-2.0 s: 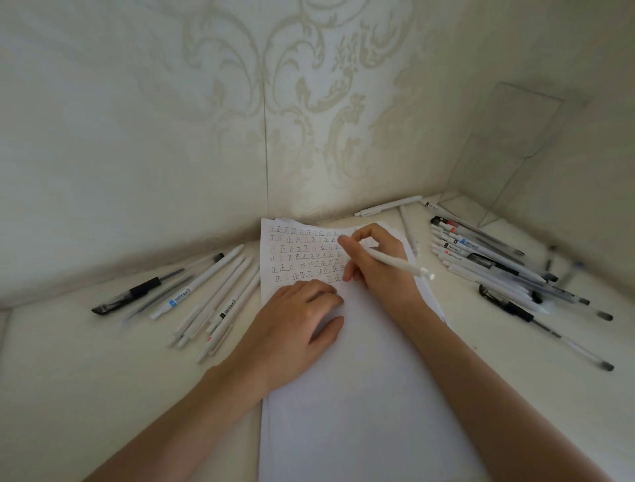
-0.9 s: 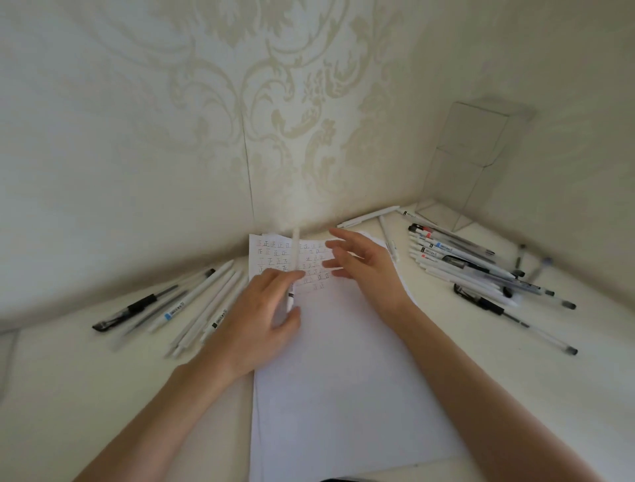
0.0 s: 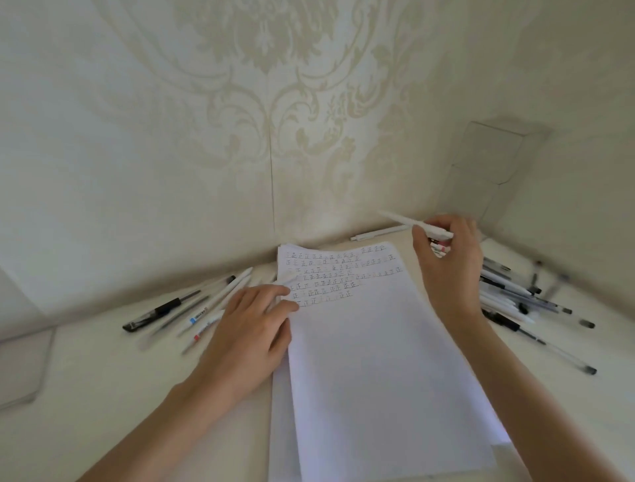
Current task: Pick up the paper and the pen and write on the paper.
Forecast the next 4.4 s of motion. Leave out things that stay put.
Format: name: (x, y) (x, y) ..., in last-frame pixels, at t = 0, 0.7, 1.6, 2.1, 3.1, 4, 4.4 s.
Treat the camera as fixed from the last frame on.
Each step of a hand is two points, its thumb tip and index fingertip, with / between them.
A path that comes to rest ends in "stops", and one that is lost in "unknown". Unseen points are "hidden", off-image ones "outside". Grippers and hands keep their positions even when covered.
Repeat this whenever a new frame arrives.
white pen with blue label: (417, 225) (426, 265) (394, 287) (399, 272) (394, 272) (348, 296) (336, 316)
left hand: (283, 320)/(291, 315) (357, 359)/(360, 340) (360, 363)/(367, 319) (361, 360)/(369, 314) (356, 359)/(369, 313) (357, 355)/(348, 288) (356, 367)/(352, 335)
right hand: (418, 227)/(420, 225) (379, 266)/(379, 279) (355, 275)/(353, 278) (360, 280)/(377, 285) (361, 284)/(378, 286) (368, 270)/(360, 254) (345, 285)/(335, 271)

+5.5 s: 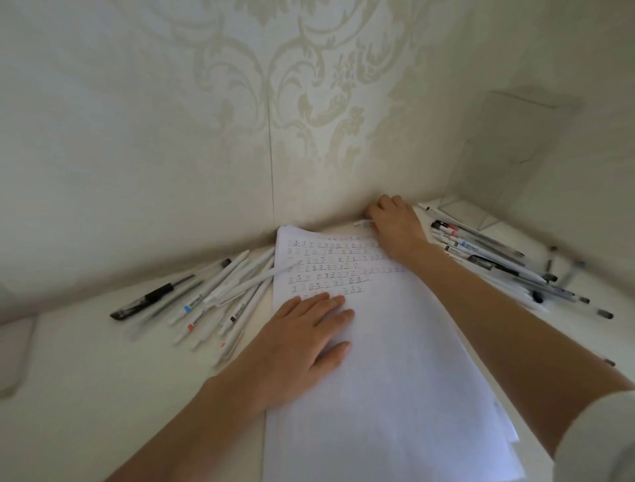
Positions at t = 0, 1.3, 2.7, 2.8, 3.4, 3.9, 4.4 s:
white pen with blue label: (382, 218) (405, 272) (410, 259) (411, 258) (402, 282) (352, 308) (239, 232)
left hand: (352, 341)/(353, 309) (360, 348)/(363, 309) (364, 363)/(371, 311) (364, 364)/(370, 311) (354, 342)/(349, 308) (366, 372)/(372, 307) (232, 279)/(242, 257)
right hand: (382, 222)/(372, 212) (365, 260)/(375, 269) (372, 269)/(386, 276) (372, 270)/(387, 276) (369, 258)/(372, 249) (354, 273)/(349, 257) (356, 270)/(356, 236)

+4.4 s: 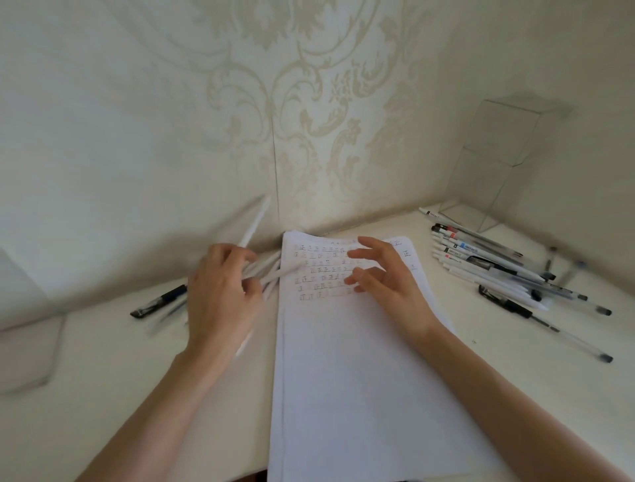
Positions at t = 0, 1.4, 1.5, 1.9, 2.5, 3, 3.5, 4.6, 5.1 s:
white pen with blue label: (246, 237) (236, 271) stops
white pen with red label: hidden (438, 262) (416, 269) (403, 271) (425, 261) (419, 261) (419, 263) (347, 319) (255, 270)
left hand: (240, 280)/(250, 260) (358, 347)/(360, 312) (358, 347)/(360, 312) (360, 345)/(358, 315) (361, 348)/(358, 315) (358, 348)/(359, 312) (361, 348)/(358, 313) (365, 377)/(369, 323) (250, 282)/(256, 273)
right hand: (357, 270)/(355, 238) (372, 264)/(391, 255) (398, 248)/(396, 240) (370, 260)/(377, 268) (383, 271)/(394, 276) (381, 274)/(396, 276) (380, 275)/(395, 278) (344, 285)/(336, 273) (448, 256)/(438, 247)

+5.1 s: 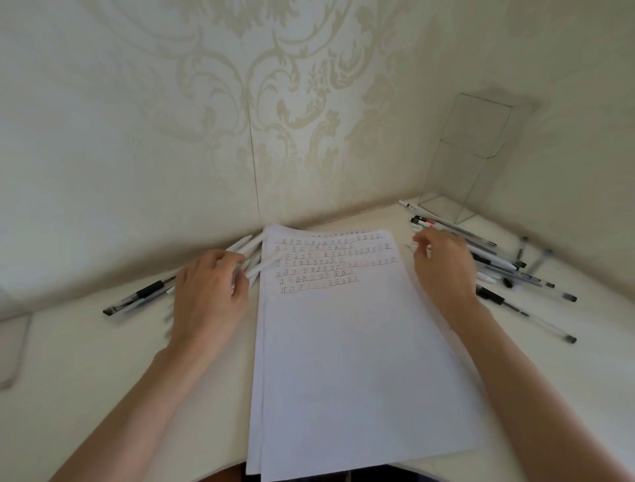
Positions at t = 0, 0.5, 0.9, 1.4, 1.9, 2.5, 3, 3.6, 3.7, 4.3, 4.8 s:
white pen with red label: (236, 263) (251, 270) stops
white pen with red label: hidden (448, 250) (409, 254) (395, 257) (410, 257) (405, 250) (407, 245) (404, 247) (406, 245) (371, 271) (358, 277)
left hand: (231, 275)/(237, 266) (336, 330)/(336, 313) (334, 333)/(337, 315) (334, 333)/(337, 315) (350, 322)/(344, 310) (369, 329)/(366, 309) (370, 328)/(367, 307) (370, 327)/(370, 304) (370, 327)/(369, 306) (356, 303)/(352, 277) (370, 319)/(373, 291)
right hand: (427, 247)/(418, 238) (423, 239)/(423, 231) (360, 253)/(377, 259) (390, 219)/(372, 241) (359, 247)/(367, 261) (361, 261)/(377, 270) (367, 263)/(382, 267) (364, 267)/(382, 269) (368, 265)/(385, 268) (376, 241)/(374, 228) (355, 248)/(353, 232)

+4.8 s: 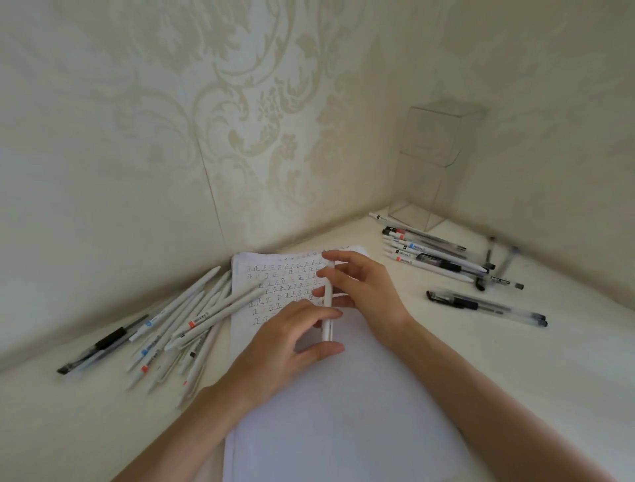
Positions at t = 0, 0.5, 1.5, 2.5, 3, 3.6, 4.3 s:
white pen with red label: (327, 302) (204, 280) (218, 307) stops
white retractable pen: hidden (423, 261) (386, 266) (394, 266) (384, 254) (378, 258) (377, 256)
left hand: (344, 345)/(345, 314) (187, 291)/(191, 302) (335, 358)/(345, 332) (346, 356)/(350, 321) (355, 364)/(361, 312) stops
right hand: (324, 270)/(321, 254) (413, 263)/(410, 257) (342, 267)/(377, 279) (341, 265)/(354, 272) (337, 273)/(360, 279) (344, 278)/(360, 280) (344, 282)/(361, 283)

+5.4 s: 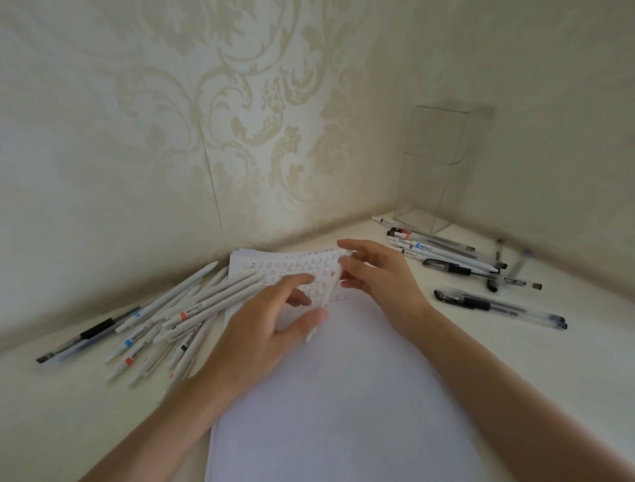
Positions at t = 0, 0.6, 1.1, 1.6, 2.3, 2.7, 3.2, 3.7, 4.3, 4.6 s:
white retractable pen: (327, 296) (313, 302) (224, 247) (213, 287) stops
clear gel pen with black grip: (497, 310) (497, 310) (497, 310) (492, 308) (424, 280) (355, 281) (337, 280) (333, 290) (395, 257) (395, 259)
left hand: (326, 311)/(322, 281) (331, 328)/(321, 320) (221, 276)/(228, 263) (315, 319)/(314, 313) (313, 322)/(316, 317) (315, 305)/(304, 267) (299, 297)/(300, 296) (322, 300)/(312, 302) (349, 354)/(348, 320) (355, 341)/(352, 305)
right hand: (344, 263)/(336, 244) (316, 270)/(307, 251) (342, 257)/(336, 239) (452, 301)/(455, 290) (404, 272)/(407, 267) (341, 278)/(339, 277) (336, 248)/(327, 274) (318, 286)/(331, 291) (360, 272)/(372, 276) (363, 272)/(374, 277)

